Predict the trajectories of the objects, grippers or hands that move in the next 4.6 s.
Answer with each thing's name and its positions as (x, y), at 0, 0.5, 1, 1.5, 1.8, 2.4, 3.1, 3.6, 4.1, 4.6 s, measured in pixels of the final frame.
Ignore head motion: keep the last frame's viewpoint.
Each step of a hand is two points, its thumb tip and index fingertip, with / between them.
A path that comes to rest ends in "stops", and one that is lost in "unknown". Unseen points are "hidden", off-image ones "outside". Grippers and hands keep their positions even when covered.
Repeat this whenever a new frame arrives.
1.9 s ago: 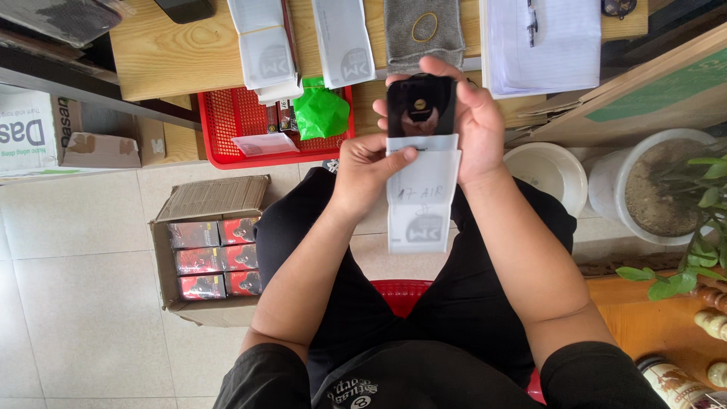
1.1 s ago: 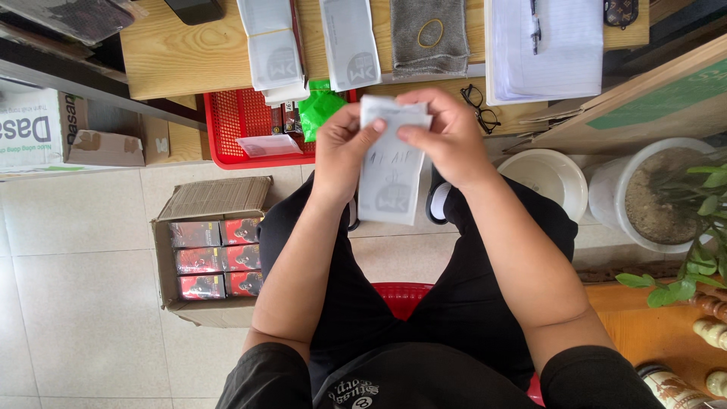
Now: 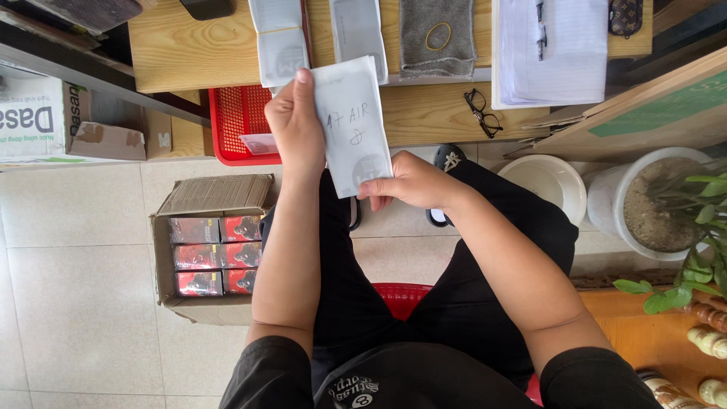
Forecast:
white sleeve with handwritten 17 AIR: (352, 127) (391, 117) (418, 136) (360, 98) (364, 68) (274, 26) (276, 30) stops
white sleeve with grey logo: (358, 34) (358, 34) (358, 34) (358, 34) (358, 34) (358, 34) (358, 34) (358, 34) (372, 37) (436, 50)
left hand: (299, 77)/(318, 116) (373, 112)/(371, 129) (407, 132)/(393, 145) (342, 91)/(347, 105) (362, 117)/(326, 70) (263, 62)/(267, 45) (269, 63)/(264, 49) (330, 71)/(322, 78) (355, 86)/(348, 99) (394, 120)/(397, 123)
right hand: (357, 196)/(368, 210) (379, 138)/(373, 161) (459, 79)/(444, 115) (386, 132)/(385, 153) (390, 122)/(390, 149) (382, 146)/(377, 149) (376, 163)/(375, 153) (380, 162)/(376, 150) (384, 162)/(381, 149) (412, 101)/(409, 115)

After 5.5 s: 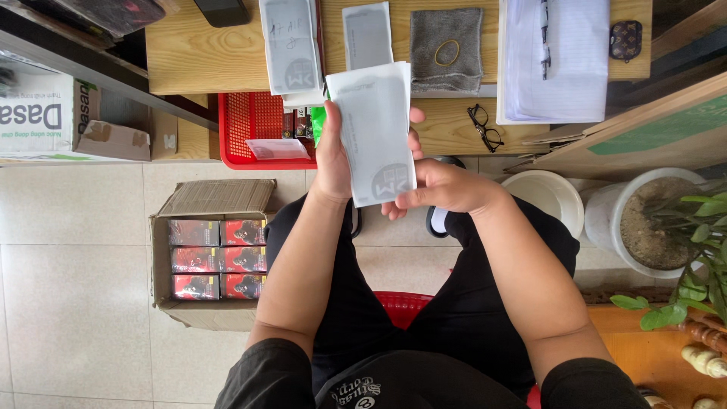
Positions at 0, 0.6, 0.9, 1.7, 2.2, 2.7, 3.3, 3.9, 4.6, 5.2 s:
white sleeve with grey logo: (375, 134) (393, 130) (395, 130) (416, 140) (468, 198) (476, 219) (469, 209) (452, 226) (429, 218) (413, 208)
black screen protector with winged logo: hidden hidden (373, 64) (394, 66) (475, 127) (520, 123) (502, 134) (455, 156) (424, 160) (413, 154)
left hand: (324, 111)/(416, 114) (331, 113)/(425, 120) (334, 114)/(422, 121) (358, 105)/(430, 123) (431, 168)/(495, 189) (463, 213)/(503, 222) (443, 171)/(500, 207) (416, 152)/(486, 171) (390, 137)/(454, 149) (381, 129)/(432, 128)
right hand: (394, 207)/(387, 210) (390, 185)/(387, 192) (394, 173)/(388, 182) (457, 114)/(431, 116) (527, 129)/(470, 83) (603, 89)/(550, 46) (580, 85)/(524, 56) (516, 100)/(464, 84) (469, 125)/(446, 80) (443, 154)/(418, 105)

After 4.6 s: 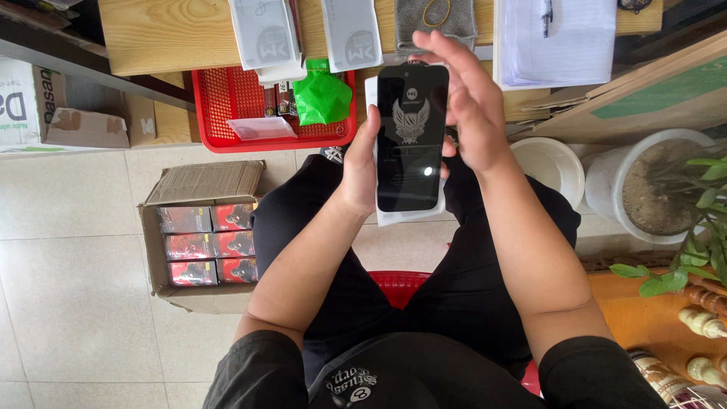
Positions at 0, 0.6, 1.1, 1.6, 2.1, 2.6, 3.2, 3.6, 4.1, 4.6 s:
white sleeve with grey logo: (407, 217) (390, 211) (361, 196) (331, 193) (377, 202) (375, 207) (355, 193) (338, 193) (307, 139) (344, 195)
black screen protector with winged logo: (410, 137) (398, 132) (362, 110) (337, 102) (380, 121) (396, 128) (355, 106) (333, 103) (332, 104) (341, 109)
left hand: (371, 113)/(444, 123) (362, 104)/(419, 100) (320, 88)/(378, 79) (287, 80)/(359, 67) (339, 94)/(411, 95) (362, 98)/(414, 94) (312, 85)/(367, 74) (283, 88)/(368, 83) (284, 84)/(368, 84) (295, 85)/(370, 80)
right hand: (458, 96)/(432, 43) (430, 131)/(401, 74) (386, 198)/(353, 142) (363, 234)/(328, 196) (424, 140)/(423, 67) (431, 136)/(408, 69) (369, 213)/(333, 163) (363, 226)/(328, 184) (357, 238)/(321, 200) (367, 223)/(332, 184)

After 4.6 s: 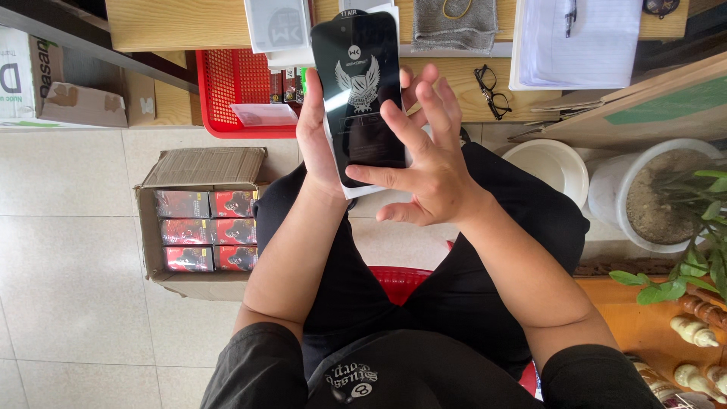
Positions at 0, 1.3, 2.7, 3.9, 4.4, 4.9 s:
white sleeve with grey logo: (360, 191) (393, 233) (390, 220) (360, 207) (360, 196) (323, 123)
black screen protector with winged logo: (362, 100) (428, 152) (410, 136) (366, 122) (360, 106) (363, 104)
left hand: (314, 72)/(397, 71) (383, 125)/(454, 140) (365, 106)/(442, 123) (307, 99)/(407, 97) (303, 81)/(390, 62) (308, 80)/(393, 72)
right hand: (380, 221)/(346, 179) (481, 153)/(474, 74) (461, 172)/(445, 104) (397, 250)/(375, 205) (413, 171)/(411, 166) (373, 248)/(335, 205)

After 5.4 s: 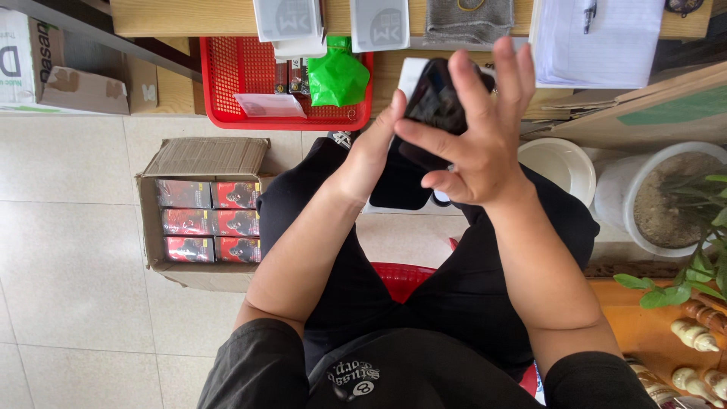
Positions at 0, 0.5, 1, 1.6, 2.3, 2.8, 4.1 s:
white sleeve with grey logo: (412, 75) (430, 92) (389, 73) (404, 70) (394, 121) (338, 106) (345, 120)
black screen protector with winged logo: (427, 125) (435, 145) (423, 127) (428, 130) (360, 76) (354, 68) (358, 72)
left hand: (404, 96)/(456, 97) (429, 117)/(464, 108) (391, 98)/(457, 121) (405, 88)/(466, 105) (328, 52)/(393, 39) (301, 46)/outside (304, 51)/(312, 3)
right hand: (432, 195)/(396, 129) (467, 156)/(467, 69) (482, 125)/(483, 40) (490, 148)/(485, 54) (423, 222)/(383, 157) (399, 219)/(373, 154) (423, 212)/(393, 146)

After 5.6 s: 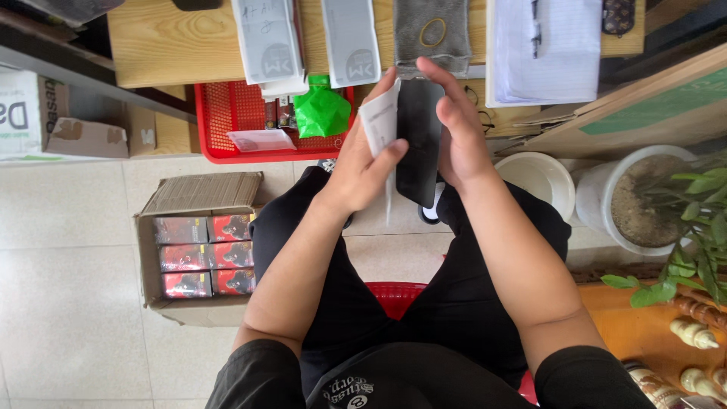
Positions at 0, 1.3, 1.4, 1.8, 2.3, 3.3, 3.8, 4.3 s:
white sleeve with grey logo: (382, 134) (387, 130) (384, 124) (370, 118) (386, 110) (399, 120) (401, 120) (395, 150)
black screen protector with winged logo: (418, 141) (444, 125) (444, 125) (449, 129) (470, 118) (452, 130) (466, 129) (459, 127)
left hand: (404, 145)/(390, 79) (383, 117)/(403, 124) (378, 112)/(393, 125) (367, 103)/(371, 116) (384, 122)/(357, 142) (379, 134)/(389, 127) (384, 138)/(399, 117) (402, 128)/(377, 147)
right hand: (441, 106)/(421, 70) (497, 73)/(440, 53) (497, 73)/(439, 57) (508, 86)/(437, 70) (520, 100)/(480, 50) (465, 110)/(447, 60) (486, 96)/(464, 50) (488, 77)/(455, 54)

